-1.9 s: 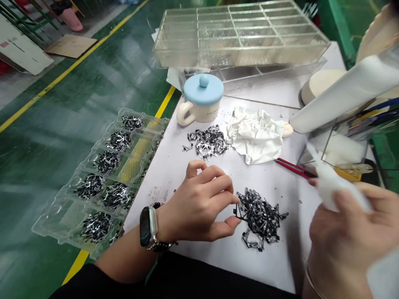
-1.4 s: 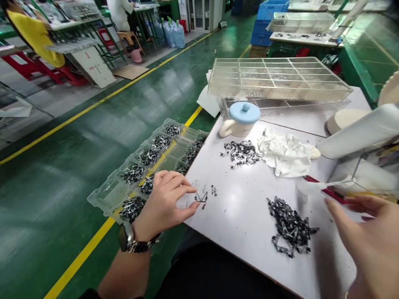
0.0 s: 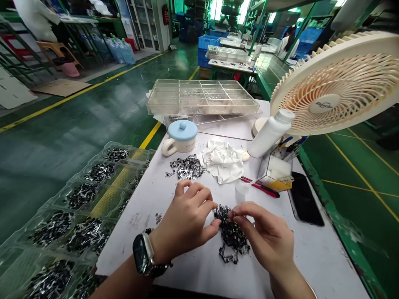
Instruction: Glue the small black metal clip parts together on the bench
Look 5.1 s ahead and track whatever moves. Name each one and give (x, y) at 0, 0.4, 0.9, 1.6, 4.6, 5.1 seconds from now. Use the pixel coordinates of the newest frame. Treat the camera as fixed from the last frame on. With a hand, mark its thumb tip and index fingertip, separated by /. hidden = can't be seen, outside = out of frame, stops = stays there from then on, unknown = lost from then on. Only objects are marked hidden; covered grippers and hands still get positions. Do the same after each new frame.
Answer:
black metal clip frame: (221, 215) (220, 211) (220, 213) (222, 219) (223, 226) (224, 226)
left hand: (219, 216)/(217, 209) (216, 213)/(216, 206) (220, 218)/(216, 207) (221, 221)/(220, 211) (224, 230)/(217, 222) (224, 230)/(217, 222)
right hand: (238, 218)/(233, 215) (240, 214)/(237, 205) (239, 212)/(238, 206) (227, 218)/(226, 220) unknown

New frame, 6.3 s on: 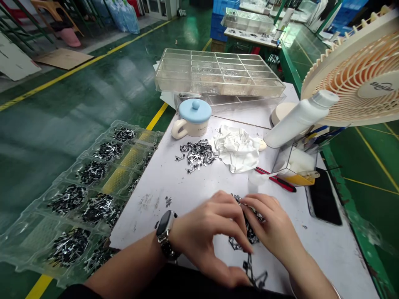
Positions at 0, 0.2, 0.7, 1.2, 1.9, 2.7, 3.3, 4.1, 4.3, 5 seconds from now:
black metal clip frame: (254, 274) (253, 285) hidden hidden (264, 271) (248, 235) (246, 231) (246, 233) stops
small metal link piece: hidden hidden hidden hidden hidden (274, 232) (274, 229) (257, 231) (255, 231) (253, 232)
left hand: (246, 280)/(250, 250) outside/(251, 268) outside unknown
right hand: (245, 205)/(240, 201) (224, 179)/(221, 179) (206, 203)/(201, 205) (259, 218)/(253, 213) (318, 231)/(318, 228) (274, 240)/(279, 229) (272, 237)/(275, 230) (260, 236)/(259, 229) (258, 236)/(257, 230) (255, 240)/(257, 236)

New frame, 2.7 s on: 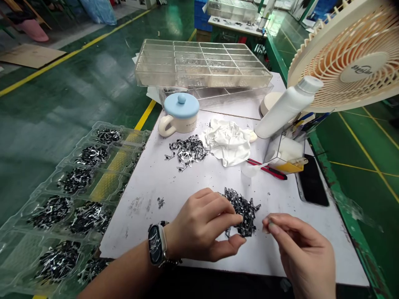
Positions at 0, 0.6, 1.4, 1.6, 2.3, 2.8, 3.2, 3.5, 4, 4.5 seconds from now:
small metal link piece: (268, 222) (268, 220) (252, 223) (250, 223) (248, 224) hidden hidden hidden hidden hidden
left hand: (244, 237)/(241, 221) (240, 231)/(239, 217) (238, 229)/(239, 217) (238, 228)/(239, 216) (242, 232)/(238, 219) (245, 237)/(240, 221) (245, 238)/(237, 215) (246, 238)/(236, 214) (245, 238)/(239, 219) (245, 236)/(238, 215)
right hand: (268, 230)/(273, 219) (266, 227)/(268, 220) (255, 228)/(253, 221) (253, 228)/(252, 223) (250, 232)/(251, 227) (255, 236)/(264, 230) (264, 235)/(270, 213) (266, 233)/(261, 210) (253, 233)/(256, 230) (283, 214)/(286, 195)

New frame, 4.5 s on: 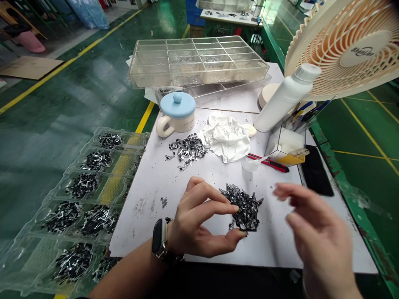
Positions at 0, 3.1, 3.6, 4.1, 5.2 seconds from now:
black metal clip frame: (246, 223) (236, 202) (236, 202) (239, 204) (234, 202)
thin metal rod tool: hidden (315, 144) (310, 161) (300, 193) (380, 147)
left hand: (245, 230)/(237, 209) (237, 207)/(230, 199) (237, 207)/(229, 201) (238, 211)/(229, 203) (230, 204)/(224, 202)
right hand: (283, 207)/(286, 187) (316, 148)/(328, 133) unknown

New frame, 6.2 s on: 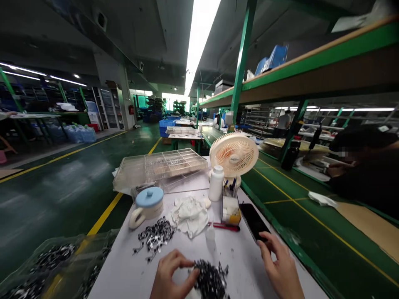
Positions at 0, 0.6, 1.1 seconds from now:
black metal clip frame: hidden (201, 271) (207, 281)
right hand: (259, 245)/(259, 236) (265, 279)/(262, 269) (256, 268)/(258, 258)

